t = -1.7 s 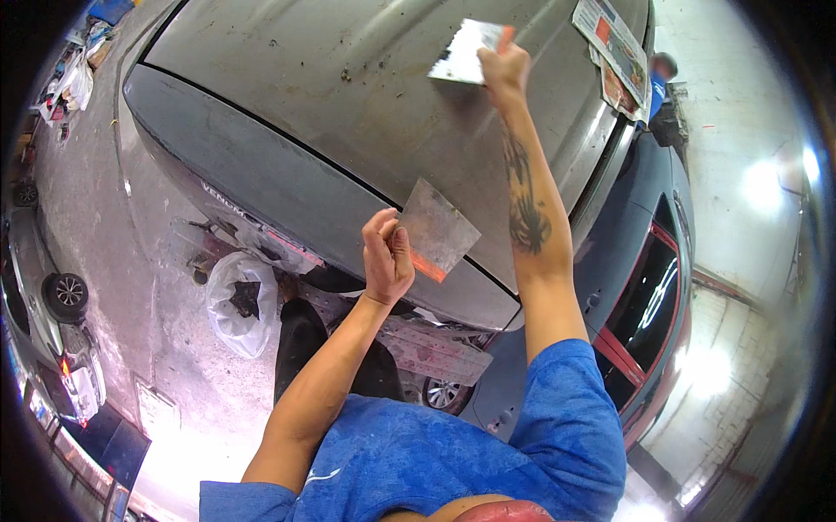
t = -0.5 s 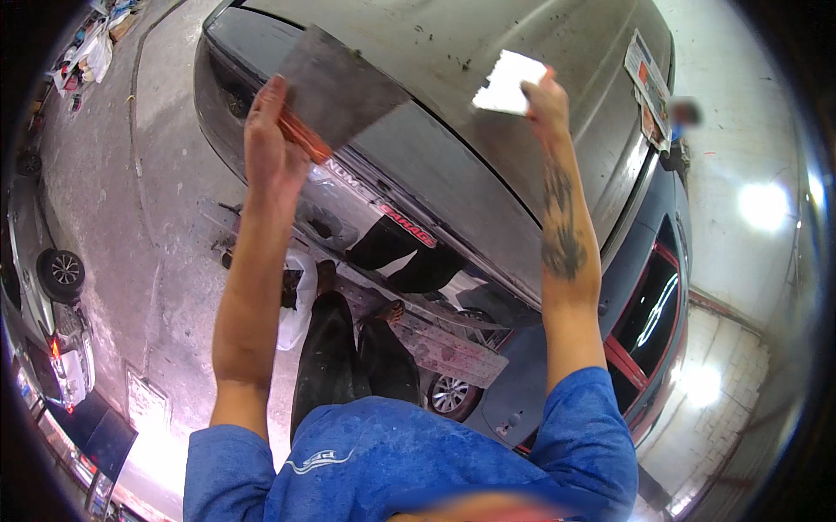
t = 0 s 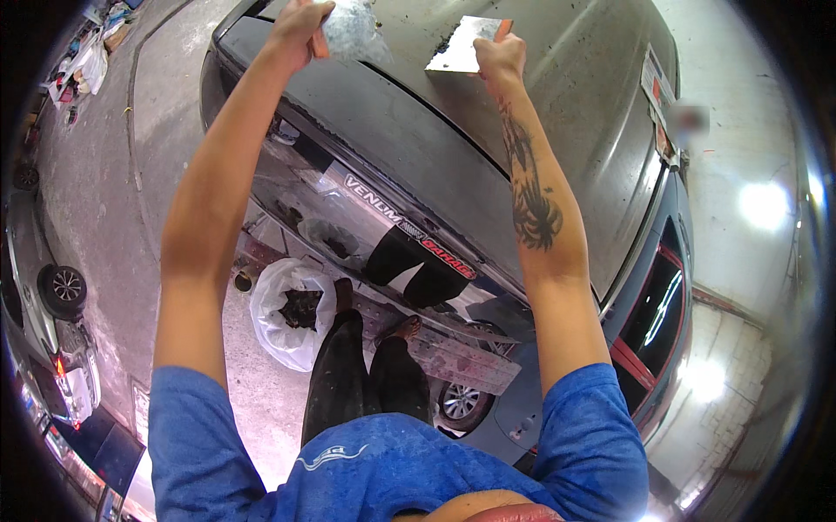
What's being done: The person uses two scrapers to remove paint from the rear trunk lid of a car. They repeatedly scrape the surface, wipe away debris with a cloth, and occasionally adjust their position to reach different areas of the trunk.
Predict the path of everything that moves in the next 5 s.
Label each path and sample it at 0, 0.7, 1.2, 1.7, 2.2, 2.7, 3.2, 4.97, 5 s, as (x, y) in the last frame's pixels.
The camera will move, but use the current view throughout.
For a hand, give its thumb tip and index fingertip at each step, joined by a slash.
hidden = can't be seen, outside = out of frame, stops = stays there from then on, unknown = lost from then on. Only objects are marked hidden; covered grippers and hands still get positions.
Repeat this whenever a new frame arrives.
metal scraper with orange handle: (350, 31) (400, 4) (420, 27) (447, 33) (501, 36) (514, 69) (513, 78) (275, 170) (280, 169)
metal scraper with orange handle: (468, 46) (490, 58) (464, 37) (527, 13) (548, 90) (617, 102) (586, 115) (490, 97) (495, 101)
left hand: (323, 3)/(330, 12) outside outside (424, 5)/(421, 8) (471, 3)/(473, 7) (488, 29)/(481, 29) (495, 35)/(492, 34) (233, 160)/(239, 150) (240, 159)/(245, 149)
right hand: (486, 48)/(493, 55) (501, 59)/(501, 63) (470, 36)/(470, 37) (528, 30)/(524, 26) (544, 102)/(541, 93) (624, 117)/(598, 136) (575, 134)/(576, 120) (502, 112)/(482, 99) (509, 114)/(488, 101)

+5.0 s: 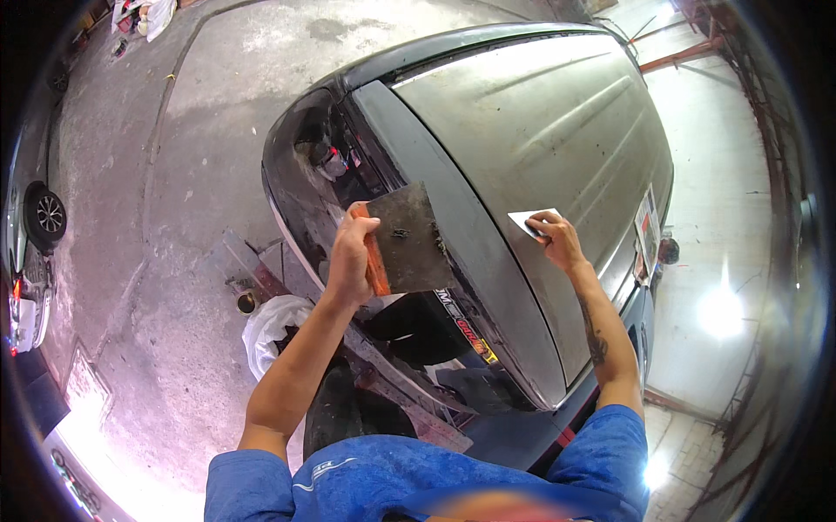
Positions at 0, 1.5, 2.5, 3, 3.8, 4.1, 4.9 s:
metal scraper with orange handle: (406, 240) (497, 189) (503, 177) (480, 165) (477, 165) (484, 168) (505, 187)
metal scraper with orange handle: (533, 223) (581, 349) (601, 327) (619, 289) (606, 257) (606, 301) (581, 237)
left hand: (373, 217)/(379, 211) (484, 173)/(484, 169) (491, 162)/(497, 150) (473, 155)/(475, 140) (470, 154)/(473, 136) (474, 158)/(476, 142) (489, 172)/(484, 151)
right hand: (539, 235)/(529, 223) (590, 349)/(590, 351) (609, 329)/(611, 328) (627, 292)/(629, 289) (614, 257)/(619, 256) (611, 299)/(614, 294) (592, 238)/(599, 231)

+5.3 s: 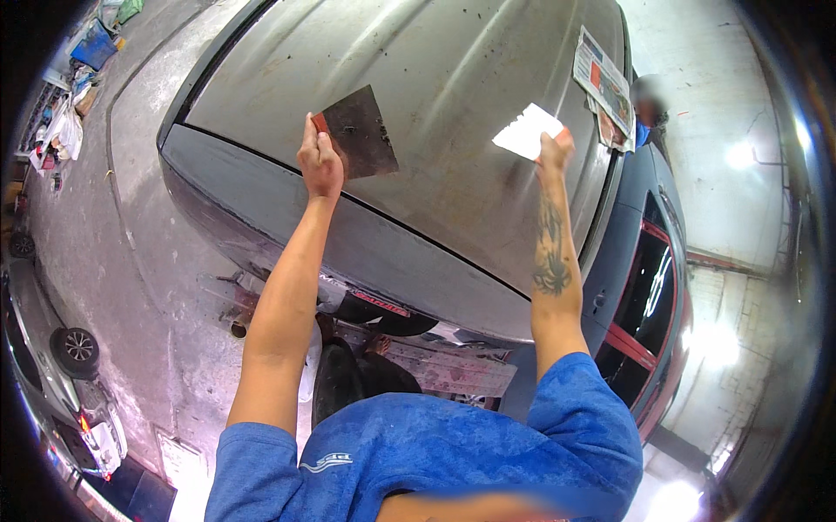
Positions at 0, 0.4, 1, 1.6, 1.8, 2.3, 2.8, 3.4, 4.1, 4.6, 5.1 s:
metal scraper with orange handle: (357, 133) (354, 136) (348, 139) (340, 142) (343, 145) (342, 146) (342, 149) (338, 157) (337, 162) (345, 157) (353, 152)
metal scraper with orange handle: (530, 133) (477, 57) (516, 58) (502, 47) (558, 101) (495, 37) (474, 22) (540, 31) (548, 30) (502, 2) (469, 18)
left hand: (319, 133)/(308, 114) (315, 136)/(306, 115) (313, 139)/(304, 114) (306, 142)/(300, 118) (308, 144)/(301, 121) (310, 147)/(301, 121) (310, 150)/(300, 125) (304, 153)/(293, 128) (305, 157)/(293, 134) (313, 156)/(302, 135) (320, 150)/(307, 126)
right hand: (538, 125)/(541, 116) (495, 57)/(498, 50) (536, 58)/(539, 56) (520, 48)/(522, 45) (566, 97)/(569, 87) (513, 37)/(516, 34) (494, 17)/(501, 11) (551, 25)/(559, 19) (559, 29)/(560, 29) outside (473, 11)/(471, 1)

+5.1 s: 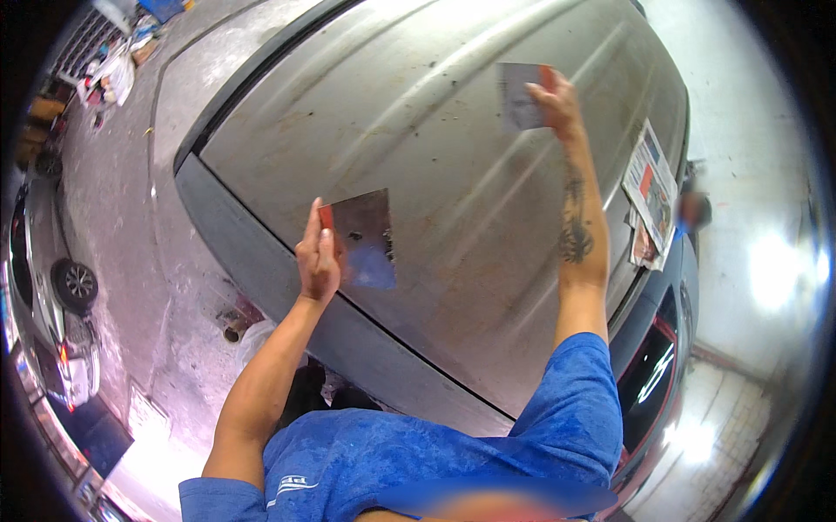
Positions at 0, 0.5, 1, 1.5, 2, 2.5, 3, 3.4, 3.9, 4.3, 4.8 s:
metal scraper with orange handle: (359, 240) (365, 239) (374, 240) (373, 237) (377, 239) stops
metal scraper with orange handle: (525, 95) (519, 95) (511, 115) (482, 35) (470, 109) (454, 115) (443, 89) (456, 32) (448, 118) (425, 101) (465, 53)
left hand: (325, 232)/(318, 199) (329, 230)/(322, 197) (338, 230)/(329, 198) (336, 226)/(328, 195) (342, 226)/(332, 193) stops
right hand: (531, 88)/(532, 74) (527, 85)/(530, 82) (515, 100)/(523, 92) (493, 43)/(489, 34) (487, 103)/(472, 98) (480, 105)/(459, 103) (468, 85)/(448, 80) (475, 33)/(451, 29) (467, 107)/(441, 108) (443, 89)/(423, 91) (472, 49)/(455, 46)

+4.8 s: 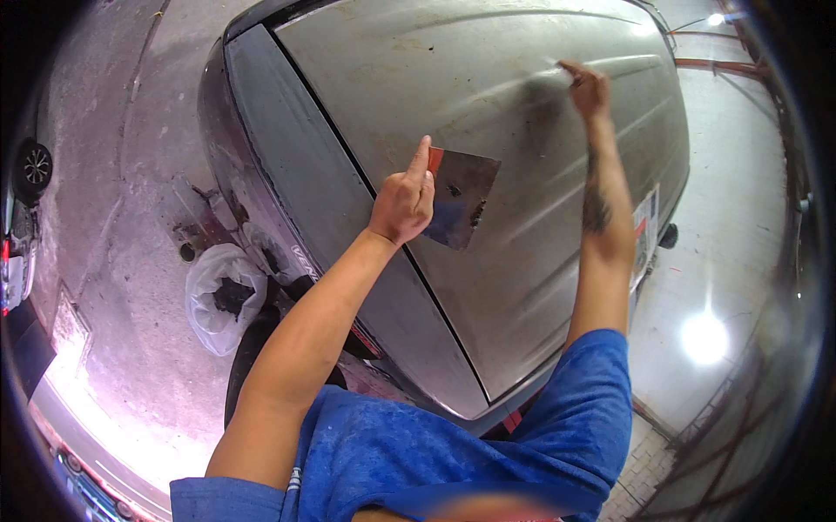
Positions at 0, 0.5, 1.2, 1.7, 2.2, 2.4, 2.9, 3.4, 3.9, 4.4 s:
metal scraper with orange handle: (458, 196) (458, 197) (459, 200) (461, 199) (461, 199) (460, 197) (455, 197) (451, 186) (455, 180) (445, 142)
metal scraper with orange handle: (564, 69) (554, 114) (567, 79) (571, 72) (580, 62) (565, 60) (563, 133) (505, 175) (545, 144) (562, 202)
left hand: (428, 173)/(425, 137) (428, 175)/(424, 138) (425, 181)/(423, 143) (427, 185)/(423, 144) (426, 183)/(423, 142) (425, 180)/(423, 141) (426, 170)/(425, 134) (425, 160)/(424, 130) (427, 152)/(429, 124) (436, 114)/(432, 98)
right hand: (572, 70)/(559, 59) (584, 109)/(566, 98) (580, 78)/(568, 66) (588, 79)/(572, 65) (591, 72)/(578, 59) (584, 68)/(570, 56) (578, 148)/(568, 129) (517, 179)/(507, 166) (548, 157)/(554, 151) (568, 183)/(570, 184)

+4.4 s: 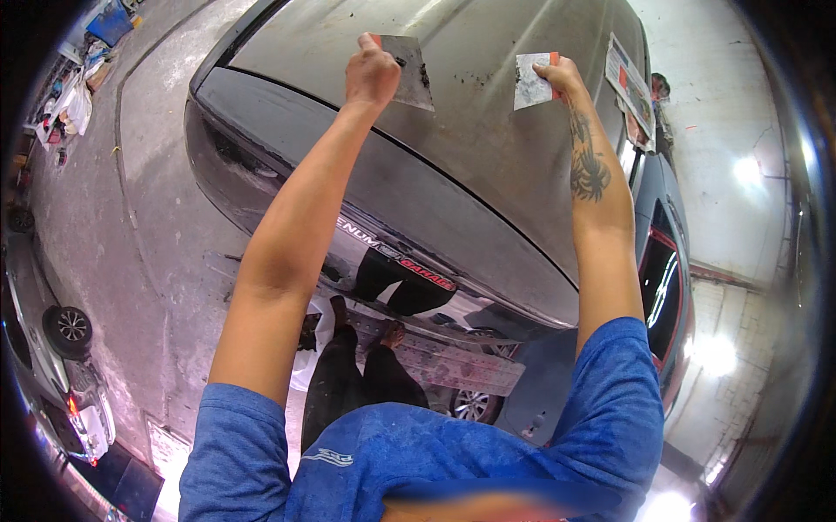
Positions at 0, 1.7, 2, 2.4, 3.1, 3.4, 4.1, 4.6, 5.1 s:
metal scraper with orange handle: (402, 72) (485, 85) (480, 80) (507, 112) (525, 92) (268, 297) (298, 353) (304, 371) (304, 396)
metal scraper with orange handle: (536, 80) (529, 121) (527, 128) (586, 139) (536, 220) (459, 325) (300, 366) (296, 327) (297, 372)
left hand: (381, 54)/(372, 48) (453, 61)/(452, 56) (446, 58)/(444, 49) (474, 86)/(477, 80) (470, 47)/(473, 40) (219, 284)/(224, 253) (297, 362)/(296, 360) (309, 377)/(306, 374) (299, 391)/(299, 389)
right hand: (528, 60)/(532, 63) (527, 134)/(531, 117) (529, 139)/(532, 128) (584, 127)/(568, 117) (554, 197)/(519, 169) (454, 309)/(433, 292) (310, 369)/(303, 366) (301, 339)/(298, 338) (295, 362)/(303, 367)

